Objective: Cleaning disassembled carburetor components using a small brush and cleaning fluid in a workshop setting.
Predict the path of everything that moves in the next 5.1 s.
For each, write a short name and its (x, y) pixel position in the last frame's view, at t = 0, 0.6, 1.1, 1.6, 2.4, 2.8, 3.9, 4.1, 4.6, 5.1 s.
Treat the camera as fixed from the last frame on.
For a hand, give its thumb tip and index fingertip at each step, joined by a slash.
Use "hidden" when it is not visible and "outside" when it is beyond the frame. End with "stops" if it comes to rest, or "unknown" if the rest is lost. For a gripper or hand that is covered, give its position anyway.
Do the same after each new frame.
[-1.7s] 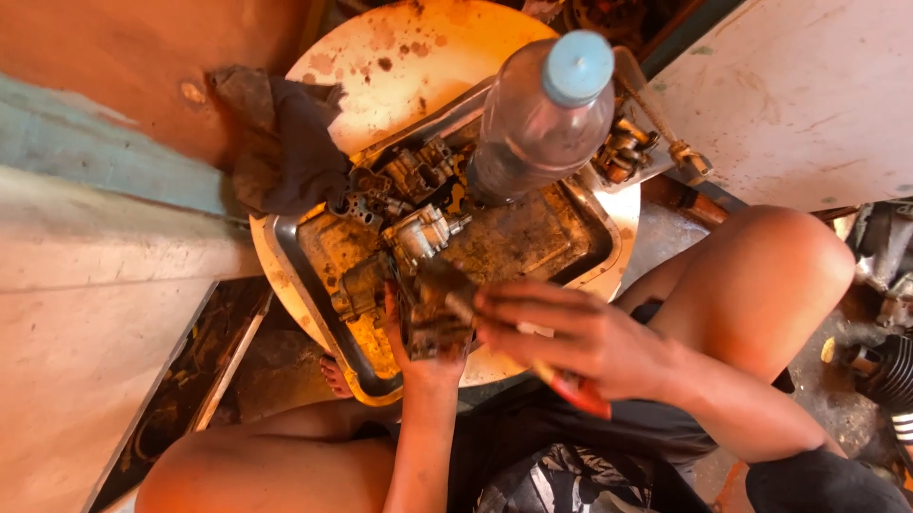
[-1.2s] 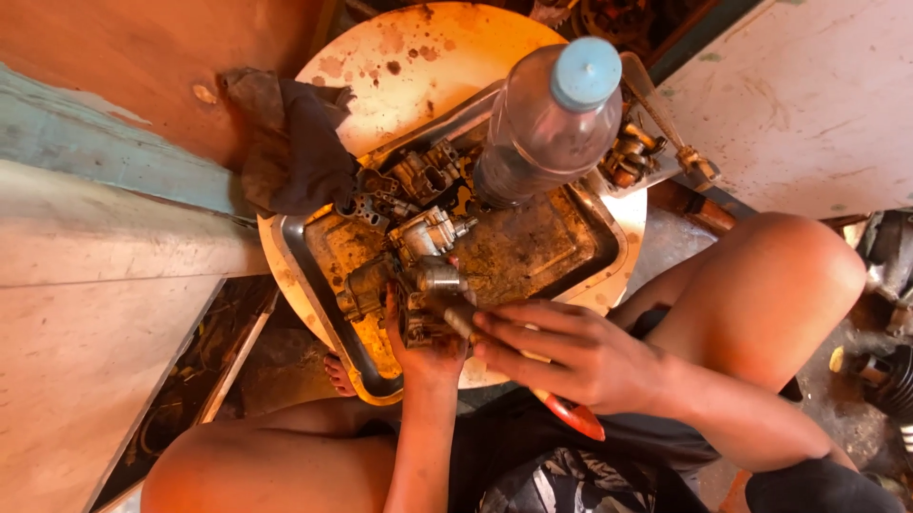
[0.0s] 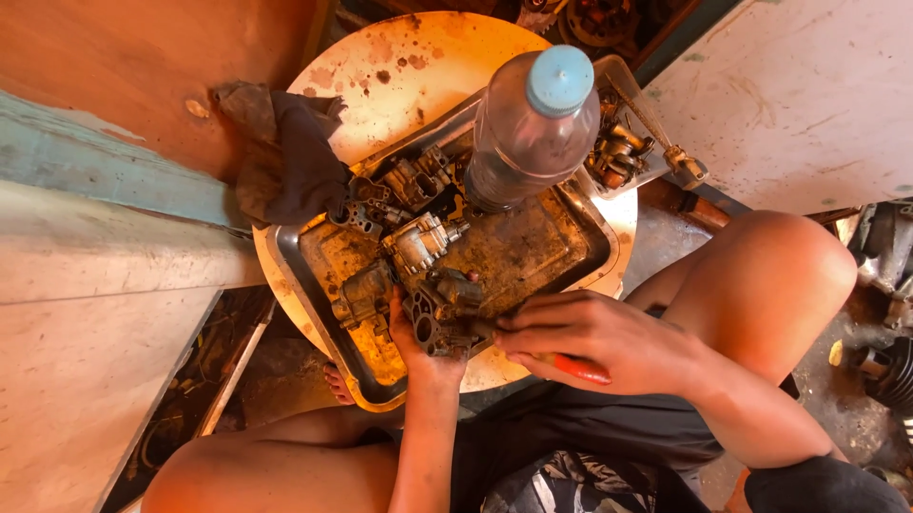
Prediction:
small brush with red-tipped handle: (531, 355) (508, 349) (501, 322) (493, 320) (486, 356) (489, 353) (474, 360) (486, 342) (479, 363) (488, 349)
grimy carburetor body with round bores: (444, 313) (392, 312) (380, 306) (385, 301) (398, 292) (397, 276) (411, 269) (411, 272) (409, 272) (394, 269)
left hand: (394, 273)/(436, 266) (329, 275)/(377, 268) (313, 265)/(369, 252) (333, 270)/(374, 273) (347, 275)/(391, 274) (357, 273)/(390, 287) (373, 272)/(394, 299) (377, 281)/(386, 267) (372, 284)/(411, 290) (348, 284)/(386, 284)
right hand: (516, 353)/(499, 365) (468, 345)/(435, 352) (473, 333)/(458, 326) (454, 329)/(418, 314) (453, 356)/(429, 351) (459, 340)/(442, 317) (451, 358)/(438, 345) (456, 319)/(446, 305) (461, 345)/(432, 337) (465, 336)/(452, 330)

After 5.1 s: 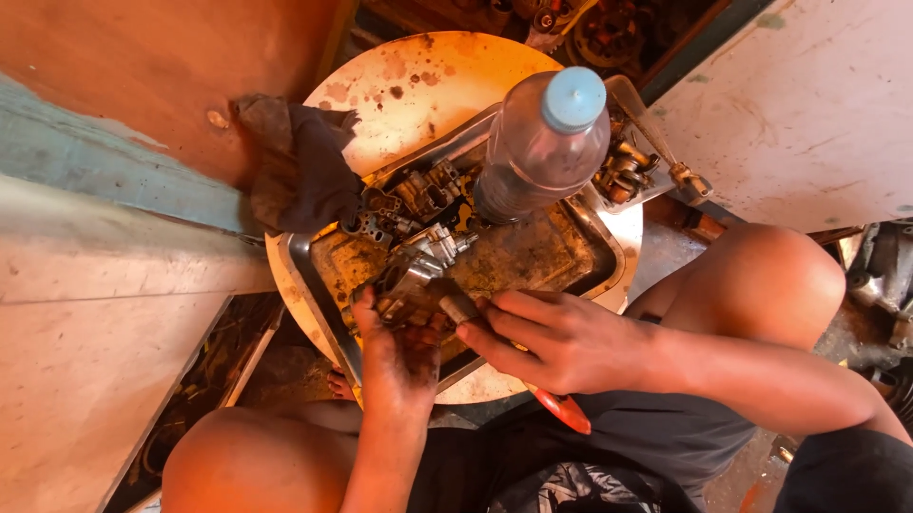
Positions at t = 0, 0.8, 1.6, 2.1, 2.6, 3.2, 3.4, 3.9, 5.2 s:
small brush with red-tipped handle: (508, 356) (516, 361) (513, 364) (543, 319) (533, 291) (537, 316) (538, 336) (547, 309) (540, 299)
grimy carburetor body with round bores: (411, 276) (419, 279) (447, 287) (459, 291) (462, 300) (460, 306) (468, 303) (471, 300) (477, 300)
left hand: (366, 290)/(402, 291) (377, 283)/(413, 281) (420, 272)/(444, 279) (446, 293)/(432, 291) (446, 293)/(402, 287) (452, 309)/(445, 295) (470, 312)/(451, 289) (455, 292)/(451, 275) (508, 334)/(451, 283)
right hand: (485, 343)/(472, 337) (489, 345)/(474, 332) (490, 356)/(475, 342) (511, 318)/(500, 330) (501, 291)/(490, 290) (510, 317)/(497, 318) (510, 336)/(510, 349) (520, 316)/(523, 327) (517, 309)/(517, 315)

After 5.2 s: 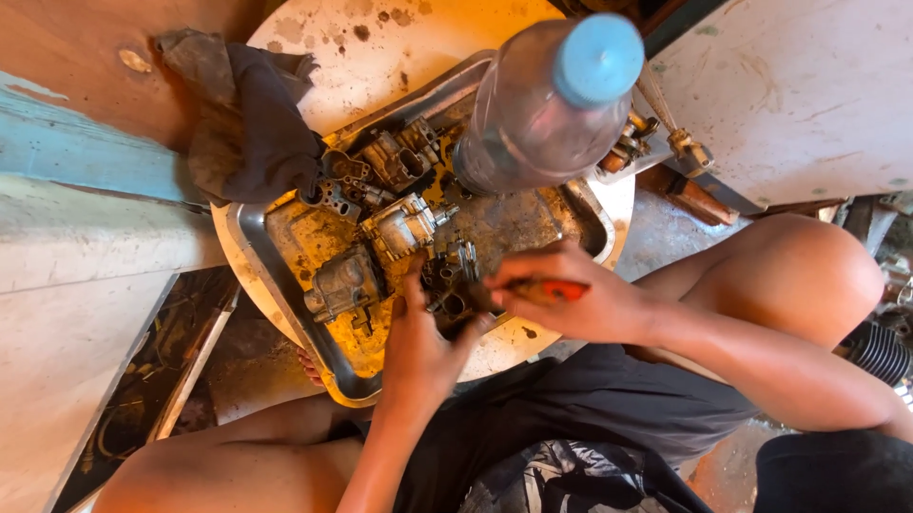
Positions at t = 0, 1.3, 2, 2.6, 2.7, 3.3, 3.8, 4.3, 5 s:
small brush with red-tipped handle: (522, 291) (512, 300) (513, 315) (516, 325) (521, 300) (517, 308) (513, 322) (516, 300) (497, 339)
grimy carburetor body with round bores: (452, 285) (447, 288) (446, 295) (443, 295) (441, 294) (440, 294) (437, 289) (437, 287) (430, 294)
left hand: (486, 322)/(423, 266) (465, 325)/(423, 258) (466, 333)/(426, 263) (451, 336)/(421, 258) (451, 332)/(420, 260) (448, 334)/(423, 258) (436, 324)/(432, 290) (429, 317)/(439, 302) (397, 298)/(401, 287)
right hand: (496, 302)/(496, 308) (490, 315)/(494, 317) (485, 328)/(485, 327) (486, 340)/(504, 343) (488, 303)/(493, 310) (489, 319)/(491, 335) (479, 334)/(486, 331) (487, 306)/(484, 315) (463, 339)/(480, 342)

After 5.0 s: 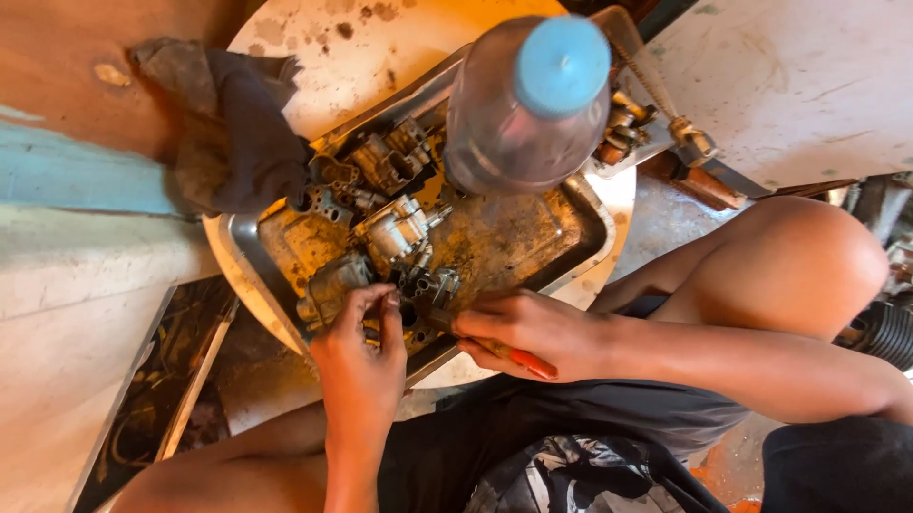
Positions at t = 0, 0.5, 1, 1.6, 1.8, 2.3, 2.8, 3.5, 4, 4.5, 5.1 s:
small brush with red-tipped handle: (494, 345) (490, 326) (486, 339) (484, 373) (489, 343) (488, 369) (498, 297) (488, 309) (486, 318) (512, 282) (485, 316)
left hand: (390, 305)/(394, 294) (381, 288)/(384, 279) (376, 281)/(379, 269) (387, 279)/(390, 278) (385, 280)/(392, 282) (373, 276)/(384, 281) (368, 274)/(385, 275) (378, 276)/(395, 273) (378, 275)/(398, 272) (393, 288)/(414, 287) (416, 333)/(418, 324)
right hand: (458, 346)/(476, 349) (460, 318)/(468, 330) (465, 349)/(475, 355) (460, 374)/(466, 371) (467, 348)/(471, 330) (462, 381)/(476, 374) (458, 315)/(467, 314) (466, 312)/(472, 328) (474, 327)/(482, 342) (496, 294)/(503, 305) (464, 339)/(483, 337)

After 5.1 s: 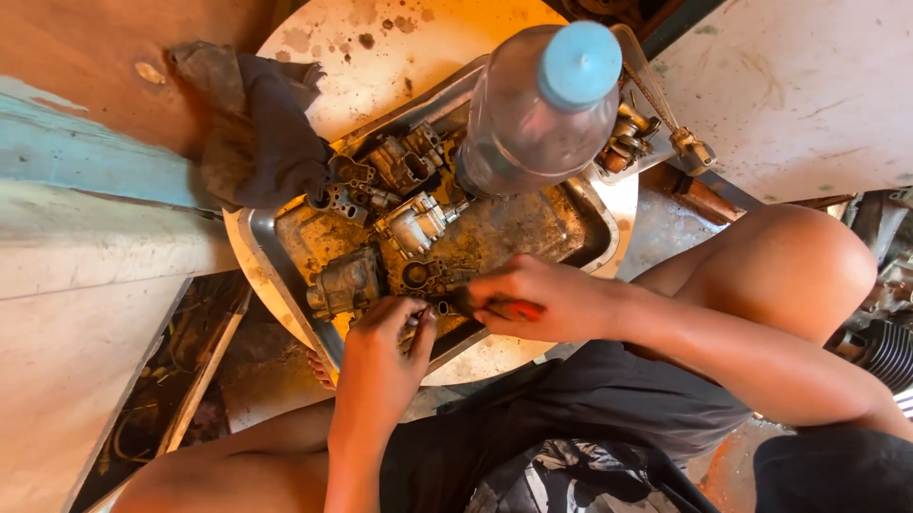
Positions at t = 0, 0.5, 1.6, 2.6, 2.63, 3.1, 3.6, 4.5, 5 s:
small brush with red-tipped handle: (496, 305) (479, 311) (447, 317) (469, 269) (472, 268) (501, 254) (513, 253) (527, 264) (525, 263)
grimy carburetor body with round bores: (431, 286) (429, 288) (413, 291) (418, 285) (418, 284) (442, 284) (444, 276) (458, 295) (455, 298)
left hand: (428, 323)/(431, 315) (423, 329)/(420, 326) (405, 333)/(398, 339) (415, 320)/(419, 303) (412, 319)/(416, 302) (386, 304)/(419, 313) (438, 290)/(428, 302) (443, 302)/(450, 297) (444, 311)/(447, 297)
right hand: (476, 327)/(494, 326) (459, 327)/(457, 321) (444, 331)/(425, 324) (455, 284)/(434, 272) (458, 280)/(438, 269) (486, 257)/(466, 258) (501, 256)/(484, 256) (510, 268)/(491, 263) (507, 269)/(490, 269)

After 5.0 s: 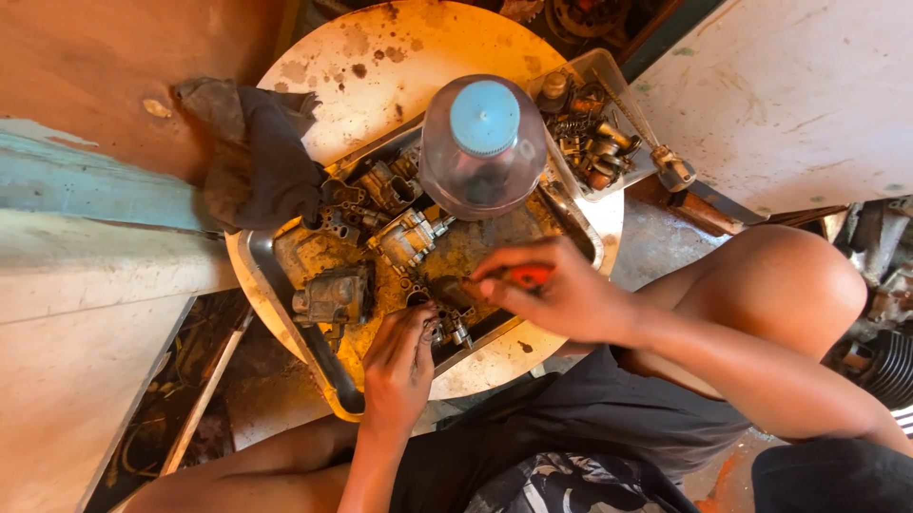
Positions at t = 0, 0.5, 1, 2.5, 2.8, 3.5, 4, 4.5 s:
small brush with red-tipped handle: (499, 279) (486, 253) (492, 203) (485, 326) (477, 333) (477, 350) (492, 313) (479, 354)
grimy carburetor body with round bores: (439, 313) (428, 318) (440, 316) (415, 308) (413, 309) (426, 303) stops
clear plastic bottle with blue cap: (482, 148) (480, 151) (424, 72) (425, 92) stops
left hand: (429, 326)/(432, 312) (408, 331)/(413, 319) (417, 323)/(420, 305) (367, 298)/(377, 293) (362, 298)/(376, 292) (408, 298)/(419, 294) (421, 306)/(427, 289) (404, 293)/(409, 282)
right hand: (482, 286)/(467, 285) (466, 265)/(445, 243) (474, 210)/(461, 182) (467, 339)/(458, 350) (480, 351)/(462, 347) (457, 356)/(471, 369) (471, 319)/(468, 327) (472, 361)/(459, 371)

